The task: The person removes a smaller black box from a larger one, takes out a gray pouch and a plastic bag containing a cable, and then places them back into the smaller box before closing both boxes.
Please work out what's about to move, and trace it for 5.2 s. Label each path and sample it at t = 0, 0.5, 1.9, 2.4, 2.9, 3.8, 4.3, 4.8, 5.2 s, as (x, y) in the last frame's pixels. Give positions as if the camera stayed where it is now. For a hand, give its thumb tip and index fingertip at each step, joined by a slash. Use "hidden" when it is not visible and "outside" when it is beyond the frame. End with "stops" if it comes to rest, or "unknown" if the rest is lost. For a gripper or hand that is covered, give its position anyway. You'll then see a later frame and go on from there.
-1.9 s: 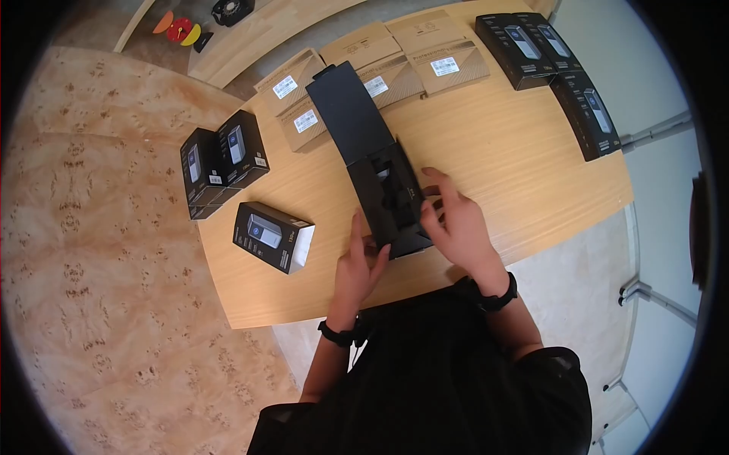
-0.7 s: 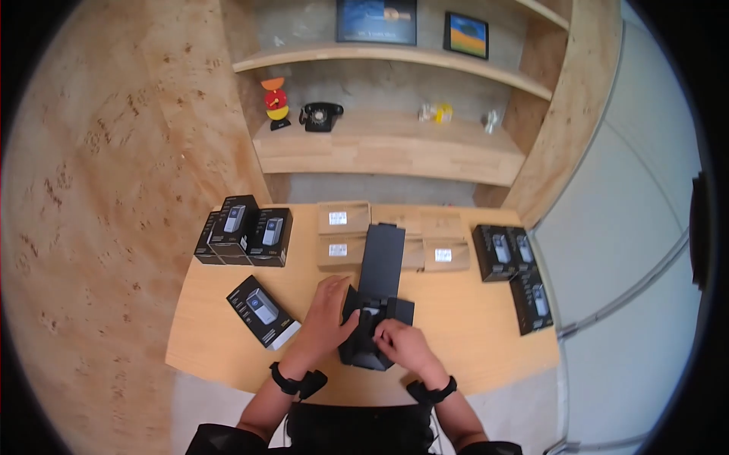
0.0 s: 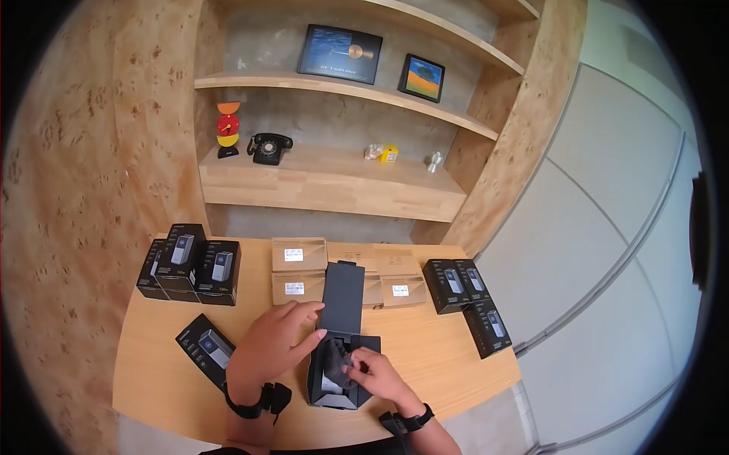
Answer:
gray fabric drawstring pouch: (335, 361) (370, 292) (366, 327) (363, 335) (350, 327) (371, 320) (375, 308) (359, 308) (359, 311)
left hand: (323, 336)/(320, 307) (366, 331)/(345, 282) (372, 336)/(356, 331) (361, 339)/(359, 329) (329, 316)/(318, 323) (369, 330)/(360, 320) (334, 304)/(331, 284) (324, 298)/(314, 268) (333, 301)/(321, 271)
right hand: (345, 370)/(355, 367) (382, 303)/(394, 308) (368, 313)/(372, 310) (354, 323)/(362, 322) (369, 311)/(379, 306) (363, 332)/(355, 316) (369, 323)/(372, 290) (370, 320)/(370, 297) (369, 326)/(367, 311)

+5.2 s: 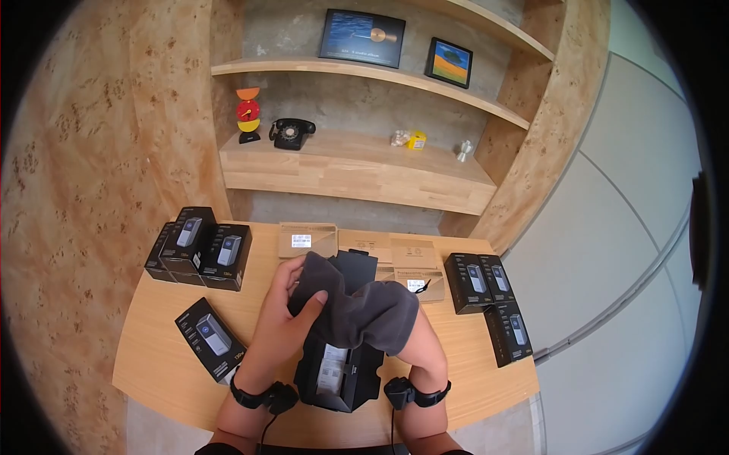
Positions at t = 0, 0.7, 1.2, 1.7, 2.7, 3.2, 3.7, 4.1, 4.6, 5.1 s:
gray fabric drawstring pouch: (353, 307) (339, 295) (305, 291) (286, 293) stops
clear plastic zip bag: hidden hidden (389, 283) (349, 310) (355, 303) (339, 319) (337, 314) (346, 338) stops
coiled black cable: hidden hidden (386, 287) (353, 314) (352, 309) hidden hidden hidden hidden hidden
left hand: (324, 292)/(314, 258) (272, 266)/(274, 266) (248, 273)/(238, 266) (353, 315)/(344, 290) (331, 295)/(321, 295) (336, 309)/(327, 322) (338, 316)/(333, 319) (347, 334)/(337, 332) (352, 339)/(340, 334) (348, 342)/(338, 334)
right hand: (362, 325)/(363, 308) (390, 303)/(390, 293) (412, 275)/(413, 280) (377, 296)/(376, 298) (373, 302)/(375, 302) (347, 326)/(350, 320) (346, 324)/(351, 313) (346, 322)/(350, 317) (351, 324)/(352, 322) (354, 328)/(354, 326)

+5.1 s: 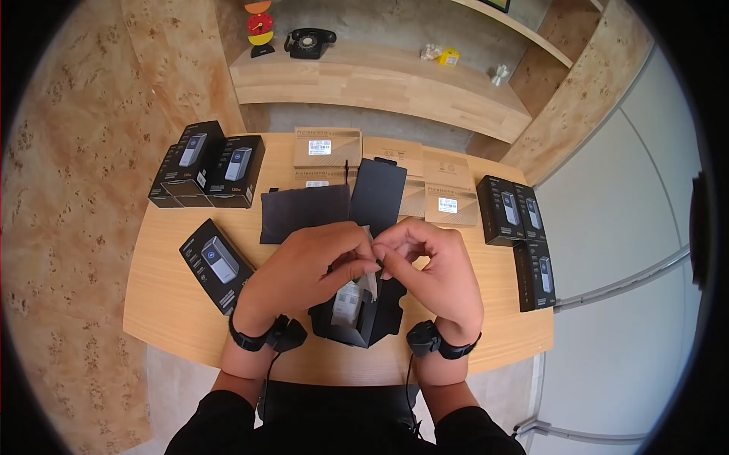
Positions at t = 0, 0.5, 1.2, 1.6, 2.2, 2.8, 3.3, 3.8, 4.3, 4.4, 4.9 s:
clear plastic zip bag: (369, 264) (373, 253) (370, 247) (367, 239) (381, 236) (367, 222) (360, 230) (383, 239) (379, 240) (379, 233) (372, 215)
coiled black cable: hidden hidden hidden hidden hidden hidden hidden hidden (367, 246) (371, 238) (399, 215)
left hand: (372, 270)/(360, 260) (373, 261)/(359, 256) (368, 256)/(364, 249) (363, 252)/(361, 245) (385, 232)/(367, 238) (358, 220)/(343, 228) (349, 227)/(336, 231) (380, 246)/(369, 245) (366, 263)/(365, 215) (361, 263)/(358, 222) (351, 235)/(346, 213)
right hand: (380, 252)/(381, 250) (382, 244)/(384, 239) (381, 237)/(384, 234) (377, 239)/(378, 234) (387, 234)/(393, 234) (384, 221)/(396, 222) (375, 234)/(379, 226) (378, 247)/(380, 241) (404, 247)/(403, 236) (409, 240)/(408, 228) (438, 213)/(440, 201)

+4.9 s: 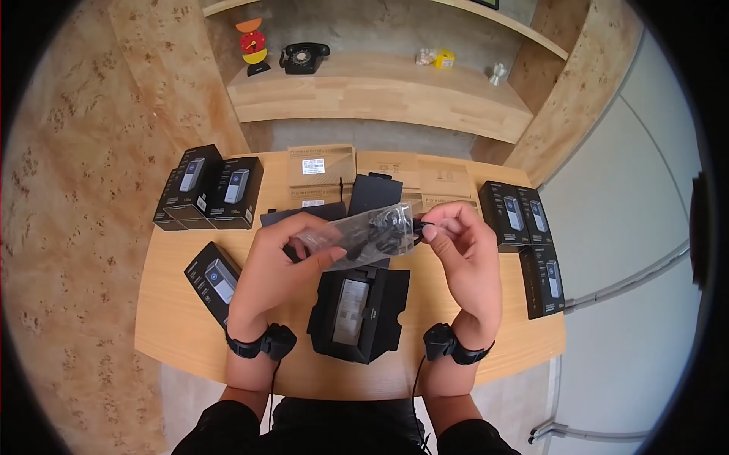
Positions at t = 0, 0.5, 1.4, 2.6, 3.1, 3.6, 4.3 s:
clear plastic zip bag: (359, 237) (333, 215) (337, 214) (365, 200) (358, 193) (359, 221) (353, 220)
coiled black cable: (385, 235) (480, 217) (402, 244) (427, 245) (431, 246) (435, 248) (398, 260)
left hand: (339, 257)/(333, 236) (317, 232)/(312, 220) (322, 223)/(320, 208) (340, 237)/(338, 218) (323, 225)/(323, 219) (328, 230)/(326, 219) (371, 281)/(374, 260)
right hand: (425, 231)/(427, 218) (508, 201)/(503, 188) (379, 222)/(379, 220) (429, 202)/(427, 203) (434, 201)/(434, 201) (439, 200)/(436, 200) (397, 247)/(377, 231)

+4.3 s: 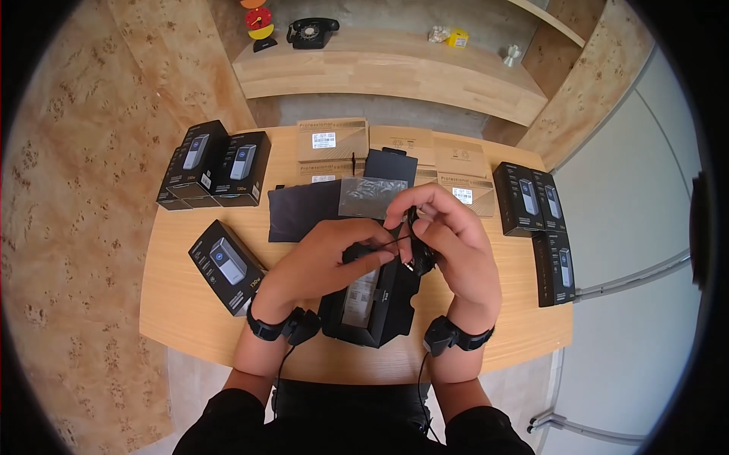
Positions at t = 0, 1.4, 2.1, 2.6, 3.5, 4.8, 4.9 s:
coiled black cable: (417, 241) (337, 234) (356, 236) (382, 237) (372, 227) (353, 215) (343, 209)
left hand: (386, 262)/(390, 240) (333, 215)/(335, 214) (338, 215)/(339, 214) (370, 245)/(370, 229) (366, 271)/(354, 243) (359, 223)/(364, 184) (346, 210)/(356, 181)
right hand: (417, 227)/(397, 209) (363, 269)/(354, 244) (393, 249)/(371, 240) (415, 251)/(397, 221) (388, 220)/(386, 201) (360, 241)/(382, 209) (357, 246)/(375, 205)

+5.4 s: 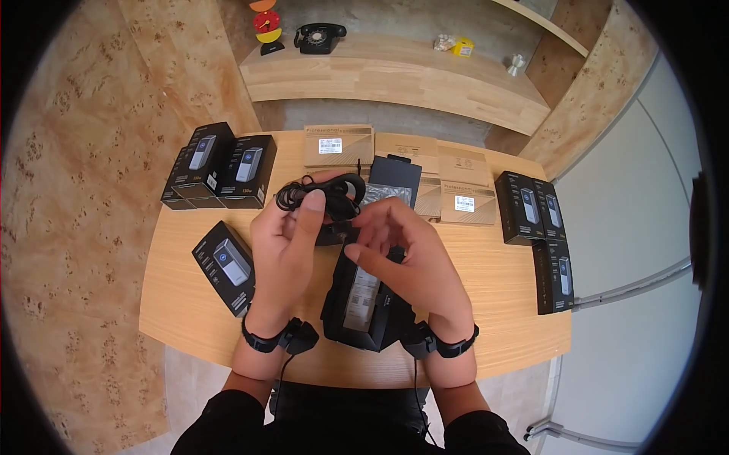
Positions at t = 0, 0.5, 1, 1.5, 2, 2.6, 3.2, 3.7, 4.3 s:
coiled black cable: (327, 199) (329, 201) (320, 200) (319, 198) (315, 200) (322, 201) (329, 207) (335, 212) (315, 201)
left hand: (318, 194)/(335, 174) (316, 194)/(339, 179) (310, 193)/(327, 175) (306, 187)/(325, 171) (300, 186)/(311, 179) (317, 193)/(318, 177) (329, 199)/(322, 182) (330, 204)/(330, 187) (301, 188)/(302, 177)
right hand: (350, 254)/(359, 224) (344, 258)/(349, 236) (349, 254)/(346, 235) (334, 256)/(337, 243) (330, 263)/(336, 251) (334, 263)/(339, 261) (344, 252)/(337, 258) (357, 236)/(341, 253) (346, 250)/(349, 247)

